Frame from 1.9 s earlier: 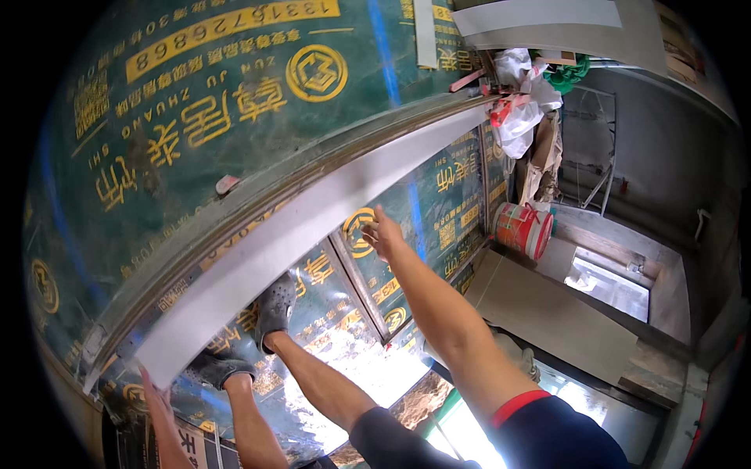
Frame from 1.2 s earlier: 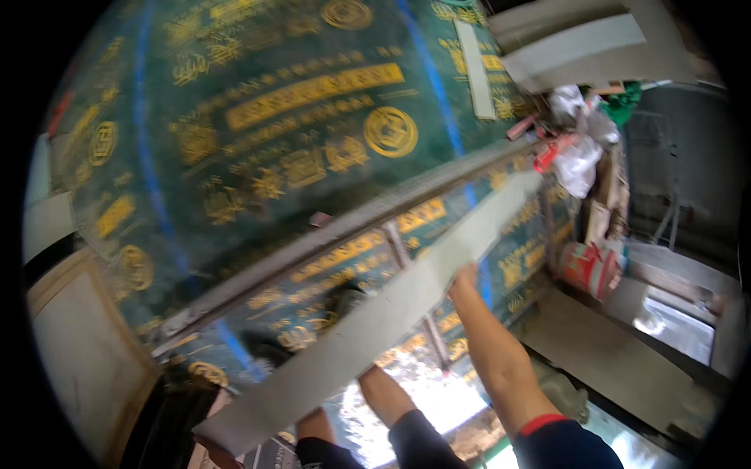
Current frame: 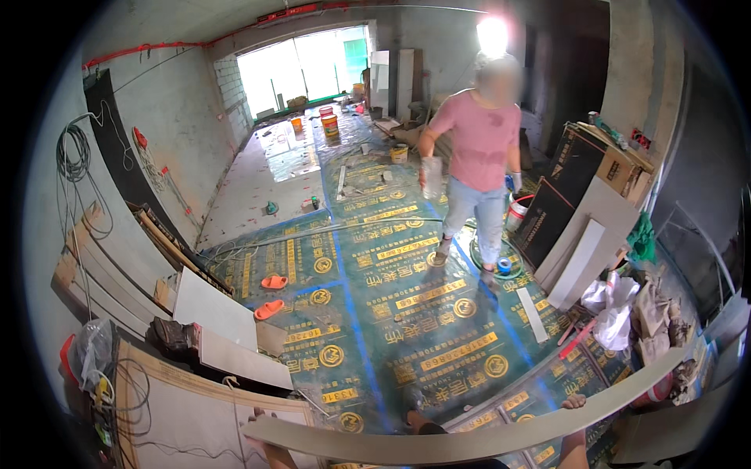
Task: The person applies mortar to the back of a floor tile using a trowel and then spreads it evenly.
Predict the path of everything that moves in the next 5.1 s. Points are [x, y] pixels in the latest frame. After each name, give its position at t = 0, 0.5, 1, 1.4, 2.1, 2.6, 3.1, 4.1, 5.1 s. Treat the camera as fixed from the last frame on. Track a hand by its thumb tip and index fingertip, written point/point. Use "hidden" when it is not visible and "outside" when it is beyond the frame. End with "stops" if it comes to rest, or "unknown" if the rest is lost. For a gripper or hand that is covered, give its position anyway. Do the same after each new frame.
long narrow grey tile: [481, 442] [438, 318] [383, 191] [366, 177] [348, 160] [366, 142] [368, 130] [356, 103] [340, 89]
left hand: [240, 417]/[248, 411] [260, 285]/[268, 279] [308, 235]/[317, 236] [292, 236]/[300, 236] [241, 185]/[234, 188] [314, 164]/[319, 160] [320, 149]/[322, 146] [325, 114]/[330, 110] [317, 94]/[319, 94]
right hand: [586, 400]/[584, 403] [589, 310]/[586, 309] [452, 88]/[458, 73] [436, 92]/[435, 87] [396, 146]/[394, 146] [394, 125]/[389, 124] [393, 120]/[389, 119] [380, 96]/[378, 96] [359, 86]/[357, 85]

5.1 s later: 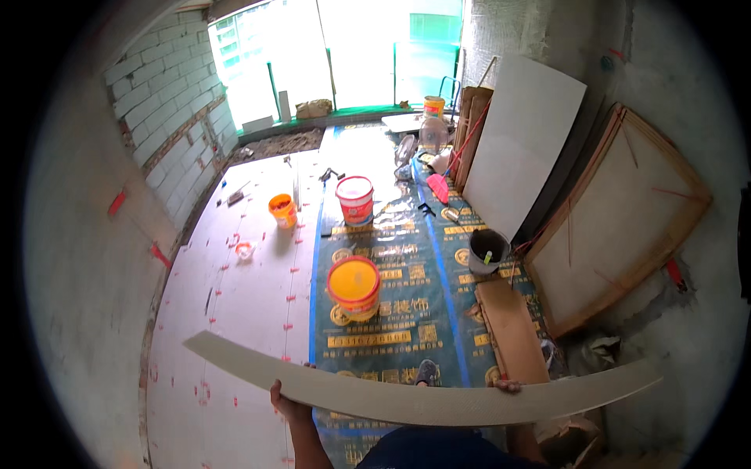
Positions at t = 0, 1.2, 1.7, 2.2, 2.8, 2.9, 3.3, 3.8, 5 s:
long narrow grey tile: [417, 405] [386, 191] [379, 189] [379, 210] [362, 223] [363, 223] [373, 240] [352, 216] [341, 201]
left hand: [275, 382]/[289, 365] [318, 239]/[316, 235] [346, 232]/[338, 236] [379, 247]/[378, 260] [362, 272]/[366, 275] [364, 273]/[369, 275] [364, 271]/[375, 267] [355, 219]/[342, 218] [342, 223]/[330, 222]
right hand: [523, 383]/[519, 388] [447, 158]/[433, 156] [406, 158]/[397, 167] [379, 175]/[380, 186] [361, 191]/[368, 199] [361, 192]/[368, 199] [387, 207]/[394, 210] [471, 232]/[479, 233] [487, 256]/[491, 258]

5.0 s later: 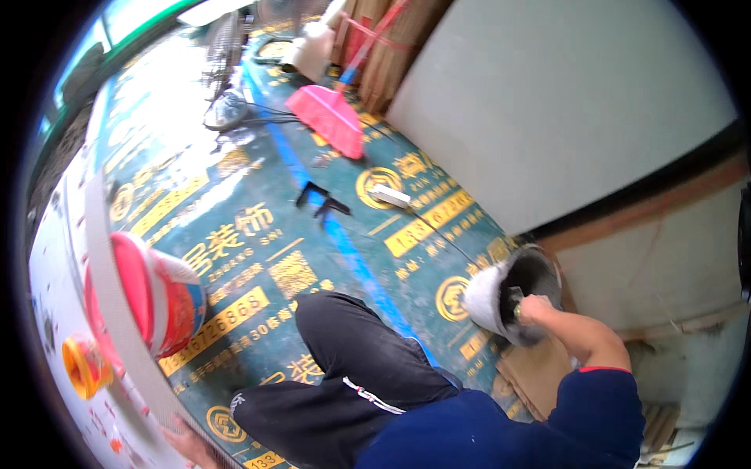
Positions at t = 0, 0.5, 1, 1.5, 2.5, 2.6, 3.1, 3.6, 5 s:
long narrow grey tile: [123, 334] [134, 350] [141, 361] [154, 381] [171, 401] [170, 402] [186, 411] [193, 430] [190, 415]
grey mortar bucket: [514, 295] [504, 296] [409, 253] [350, 228] stops
green-handled trowel: [515, 305] [505, 302] [397, 263] [359, 192] [353, 230] [353, 229] [347, 243] [174, 330] [100, 188]
left hand: [172, 413]/[154, 417] [175, 417]/[160, 425] [174, 413]/[159, 423] [176, 412]/[159, 421] [177, 409]/[158, 420] [177, 409]/[158, 421] [182, 404]/[161, 417] [172, 434]/[159, 432] [199, 456]/[211, 457]
right hand: [531, 324]/[533, 318] [510, 318]/[522, 315] [404, 281]/[419, 280] [373, 216]/[375, 209] [377, 233]/[388, 232] [379, 234]/[390, 233] [373, 253]/[385, 255] [210, 321]/[224, 314] [128, 161]/[129, 159]

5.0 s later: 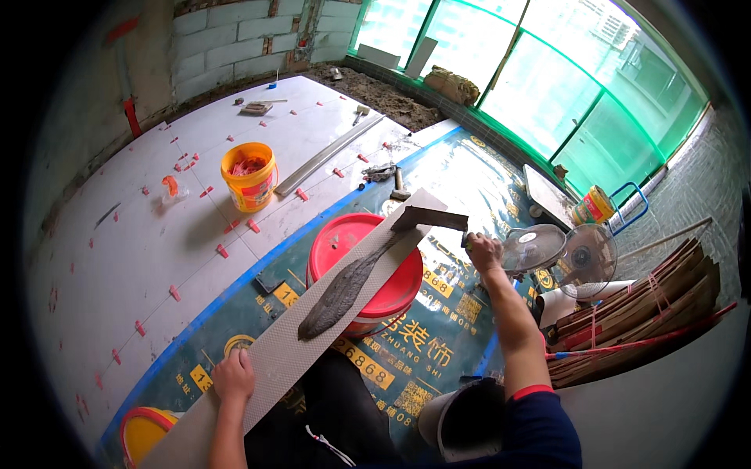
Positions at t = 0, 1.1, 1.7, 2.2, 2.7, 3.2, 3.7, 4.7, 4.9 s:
long narrow grey tile: [287, 346] [296, 336] [295, 344] [296, 340] [294, 338] [303, 335] [292, 335] [299, 339] [291, 340]
green-handled trowel: [447, 222] [438, 224] [467, 263] [437, 218] [451, 255] [446, 227] [435, 209] [449, 226] [442, 212]
right hand: [470, 243]/[471, 242] [438, 257]/[443, 243] [455, 293]/[461, 281] [456, 225]/[448, 238] [469, 262]/[466, 277] [454, 237]/[454, 251] [446, 211]/[448, 225] [463, 240]/[466, 239] [456, 213]/[456, 227]

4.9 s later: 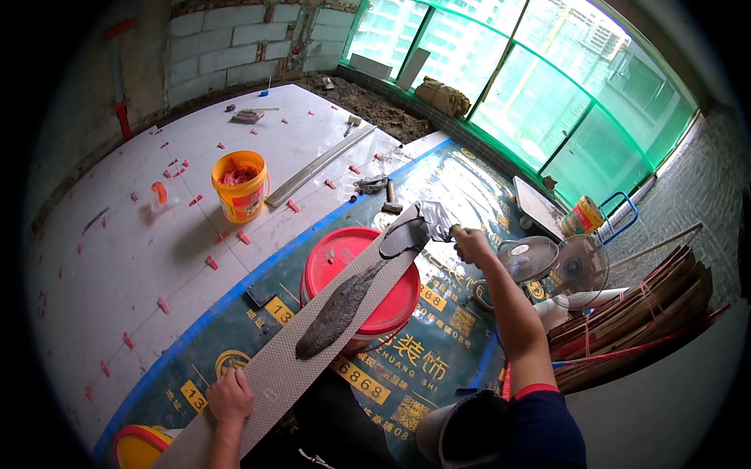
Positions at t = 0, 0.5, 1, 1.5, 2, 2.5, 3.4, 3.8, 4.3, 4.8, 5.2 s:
long narrow grey tile: [287, 358] [288, 358] [291, 358] [291, 360] [293, 359] [290, 358] [290, 361] [284, 359] [285, 358] [284, 363] [273, 374]
green-handled trowel: [440, 226] [370, 249] [409, 215] [435, 230] [423, 265] [419, 273] [432, 252] [426, 275] [414, 263] [421, 254] [396, 351]
left hand: [238, 371]/[236, 380] [239, 372]/[237, 380] [243, 370]/[240, 377] [243, 370]/[241, 378] [244, 366]/[243, 374] [244, 365]/[241, 374] [264, 426]/[251, 381] stops
right hand: [454, 227]/[454, 241] [402, 247]/[398, 264] [414, 217]/[417, 233] [451, 228]/[450, 242] [445, 276]/[447, 290] [447, 287]/[446, 277] [449, 264]/[448, 276] [449, 286]/[448, 298] [436, 274]/[435, 275] [448, 256]/[446, 266] [447, 343]/[447, 352]

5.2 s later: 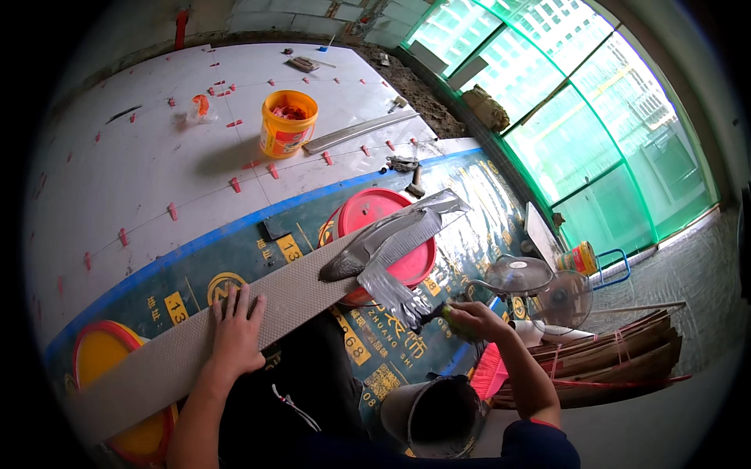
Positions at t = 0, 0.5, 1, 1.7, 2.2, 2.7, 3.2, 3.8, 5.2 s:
long narrow grey tile: [284, 298] [271, 307] [269, 308] [269, 309] [290, 298] [285, 298] [292, 294] [285, 300] [244, 326]
green-handled trowel: [405, 306] [374, 304] [390, 287] [395, 248] [452, 218] [362, 219] [458, 216] [434, 225] [358, 257]
left hand: [255, 352]/[259, 301] [259, 350]/[264, 298] [264, 349]/[266, 297] [259, 322]/[222, 307] [259, 324]/[221, 305] [256, 323]/[215, 305] [259, 325]/[220, 301] [256, 321]/[220, 302] [208, 379]/[188, 325]
right hand: [454, 309]/[448, 320] [409, 318]/[400, 314] [431, 305]/[425, 300] [419, 270]/[421, 258] [465, 231]/[458, 236] [394, 231]/[385, 237] [467, 222]/[459, 237] [454, 239]/[444, 247] [385, 287]/[382, 279]

